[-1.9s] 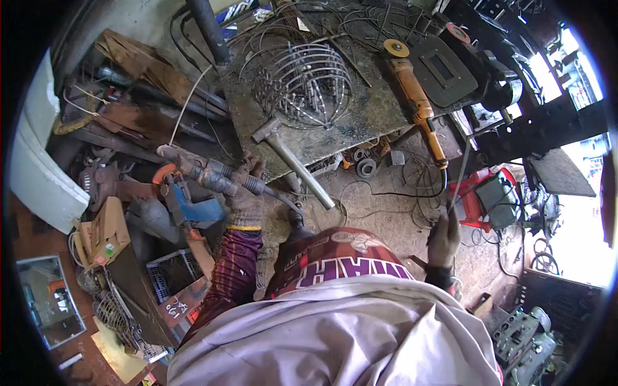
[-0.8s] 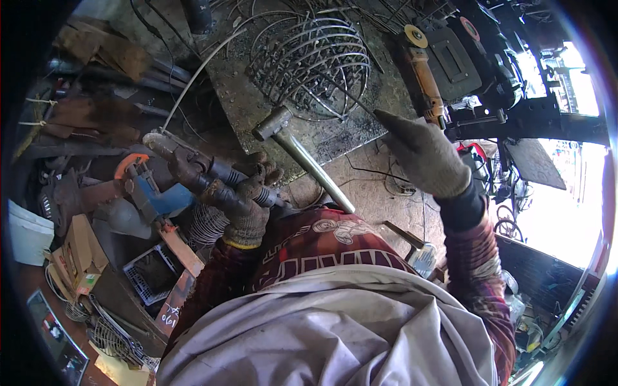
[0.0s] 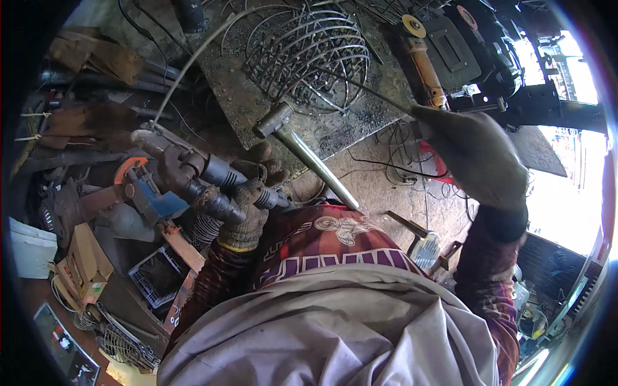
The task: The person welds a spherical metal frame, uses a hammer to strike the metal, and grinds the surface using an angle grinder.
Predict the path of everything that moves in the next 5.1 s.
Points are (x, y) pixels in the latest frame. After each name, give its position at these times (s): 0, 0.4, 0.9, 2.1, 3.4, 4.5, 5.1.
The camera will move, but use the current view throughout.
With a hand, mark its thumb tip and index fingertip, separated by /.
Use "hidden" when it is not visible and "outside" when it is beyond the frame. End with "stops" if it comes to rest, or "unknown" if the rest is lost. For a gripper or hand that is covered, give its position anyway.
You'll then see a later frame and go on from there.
welding electrode holder with electrode: (196, 169) (188, 192) (148, 163) hidden hidden hidden (145, 152)
thin metal rod: (365, 89) (236, 186) (217, 179) hidden hidden hidden hidden
steel-handled hammer: (306, 156) (306, 156) (311, 147) (297, 42) (289, 75) (285, 124) (295, 132)
left hand: (242, 178)/(242, 158) (243, 189)/(240, 159) (200, 168)/(198, 146) unknown
right hand: (433, 138)/(417, 113) (314, 213)/(298, 189) (328, 174)/(329, 156) (332, 64)/(307, 33) (311, 90)/(289, 63) (296, 144)/(293, 121) (348, 193)/(343, 171)

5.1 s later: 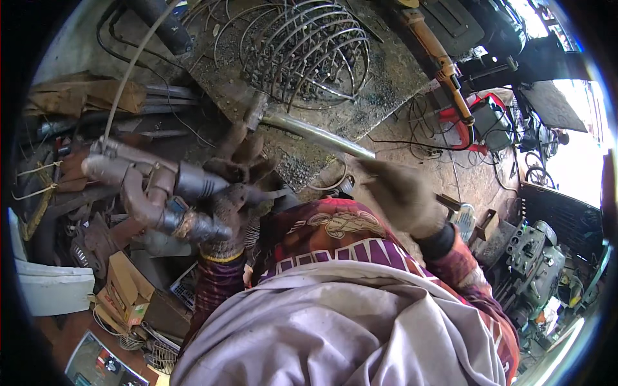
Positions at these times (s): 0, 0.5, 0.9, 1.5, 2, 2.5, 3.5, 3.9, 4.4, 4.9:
welding electrode holder with electrode: (162, 183) (166, 191) (177, 190) (184, 187) (187, 183) (183, 167) (196, 166) stops
thin metal rod: hidden (377, 89) (357, 93) (354, 95) (353, 96) (358, 100) (352, 97) stops
left hand: (234, 193)/(225, 169) (222, 194)/(183, 181) (230, 197)/(198, 179) (237, 202)/(213, 181) (237, 202)/(217, 181) (217, 179)/(202, 154) (236, 196)/(218, 174) (234, 194)/(212, 171) (231, 192)/(219, 175) (231, 191)/(224, 177)
right hand: (370, 183)/(361, 162) (440, 150)/(433, 124) (408, 146)/(401, 125) (401, 148)/(397, 125) (401, 151)/(398, 129) (401, 158)/(400, 135) (397, 150)/(395, 128) stops

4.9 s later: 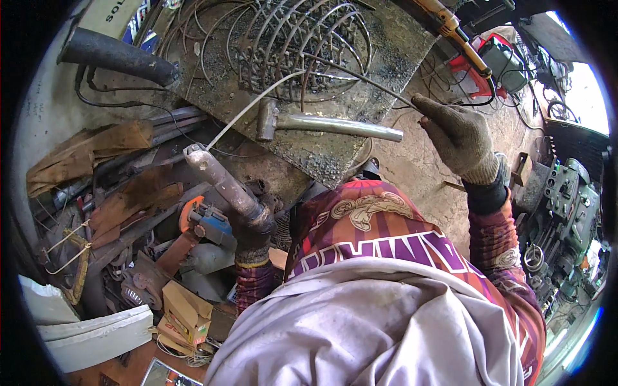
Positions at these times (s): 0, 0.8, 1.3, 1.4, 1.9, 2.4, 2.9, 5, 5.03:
welding electrode holder with electrode: (224, 183) (231, 180) (210, 192) (217, 189) (227, 185) (231, 180) (230, 180) (191, 209) (189, 209)
left hand: (265, 199)/(254, 188) (259, 202)/(257, 194) (236, 202)/(211, 193) (241, 198)/(214, 189) (263, 192)/(250, 177) (267, 193)/(256, 177) (272, 188)/(261, 170) (247, 199)/(223, 186) (245, 199)/(221, 187)

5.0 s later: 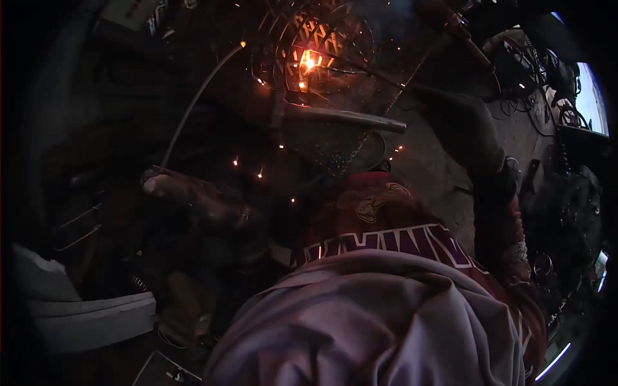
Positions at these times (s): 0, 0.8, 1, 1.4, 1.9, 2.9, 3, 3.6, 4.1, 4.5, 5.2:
welding electrode holder with electrode: (198, 197) (193, 176) (207, 161) (504, 64) (577, 112) hidden hidden outside outside outside hidden
thin metal rod: (367, 71) (389, 27) (398, 29) (400, 30) stops
left hand: (253, 190)/(230, 178) (252, 181)/(242, 172) (287, 171)/(274, 158) (525, 147)/(512, 107) (566, 162)/(564, 140) (474, 136)/(465, 120) (449, 150)/(439, 140) (401, 198)/(388, 196) (375, 211)/(369, 212) (366, 216)/(359, 215) (364, 157)/(352, 140)
right hand: (426, 109)/(416, 88) (412, 59)/(408, 46) (418, 74)/(427, 52) (473, 176)/(470, 128) (549, 170)/(552, 145) unknown

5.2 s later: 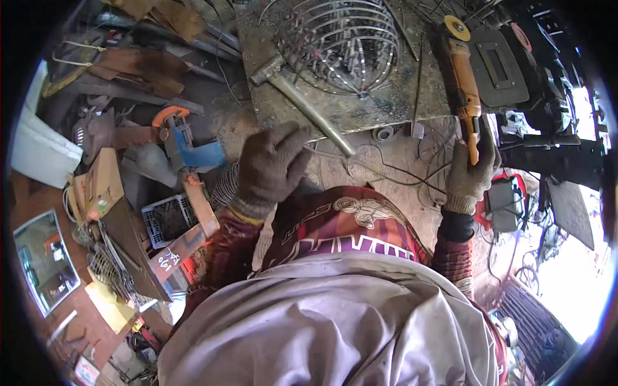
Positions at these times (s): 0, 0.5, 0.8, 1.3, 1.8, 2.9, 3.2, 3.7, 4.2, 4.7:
steel-handled hammer: (301, 104) (295, 100) (291, 104) (301, 118) (274, 130) (295, 124) (288, 126) (309, 118) (254, 72) (269, 12)
orange angle grinder: (464, 82) (464, 82) (464, 82) (464, 82) (464, 82) (464, 82) (464, 82) (464, 82) (464, 82) (468, 97)
left hand: (303, 154)/(303, 133) (270, 81)/(261, 61) (264, 80)/(260, 64) (227, 85)/(229, 76) (221, 97)/(221, 90) (231, 89)/(231, 80) (224, 88)/(227, 77) (223, 88)/(224, 76) (264, 50)/(265, 42) (263, 30)/(253, 20)
right hand: (457, 143)/(484, 128) (317, 140)/(332, 115) (303, 142)/(316, 133) (308, 150)/(327, 140) (299, 157)/(312, 144) (311, 153)/(324, 138) (309, 158)/(322, 139) (316, 151)/(331, 137) (287, 117)/(306, 77) (462, 137)/(460, 137)

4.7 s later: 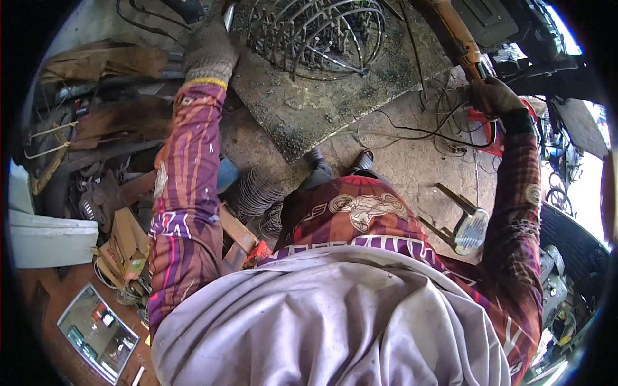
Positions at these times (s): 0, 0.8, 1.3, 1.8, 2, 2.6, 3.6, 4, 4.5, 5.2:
steel-handled hammer: (228, 17) (217, 68) stops
orange angle grinder: (462, 41) (450, 76) (374, 145) (356, 151) (353, 147) (353, 142) (353, 141) (345, 138) (342, 137) (409, 110)
left hand: (230, 37)/(215, 31) (491, 149)/(463, 96) (401, 184)/(399, 159) (367, 188)/(371, 165) (365, 183)/(369, 160) (368, 179)/(365, 153) (371, 177)/(373, 153) (366, 172)/(364, 152) (362, 168)/(361, 149) (430, 173)/(411, 107)
right hand: (468, 82)/(466, 82) (443, 158)/(465, 138) (388, 231)/(397, 200) (358, 247)/(382, 204) (358, 246)/(380, 204) (363, 245)/(383, 200) (363, 240)/(387, 199) (359, 236)/(380, 194) (359, 236)/(381, 195) (398, 221)/(416, 195)

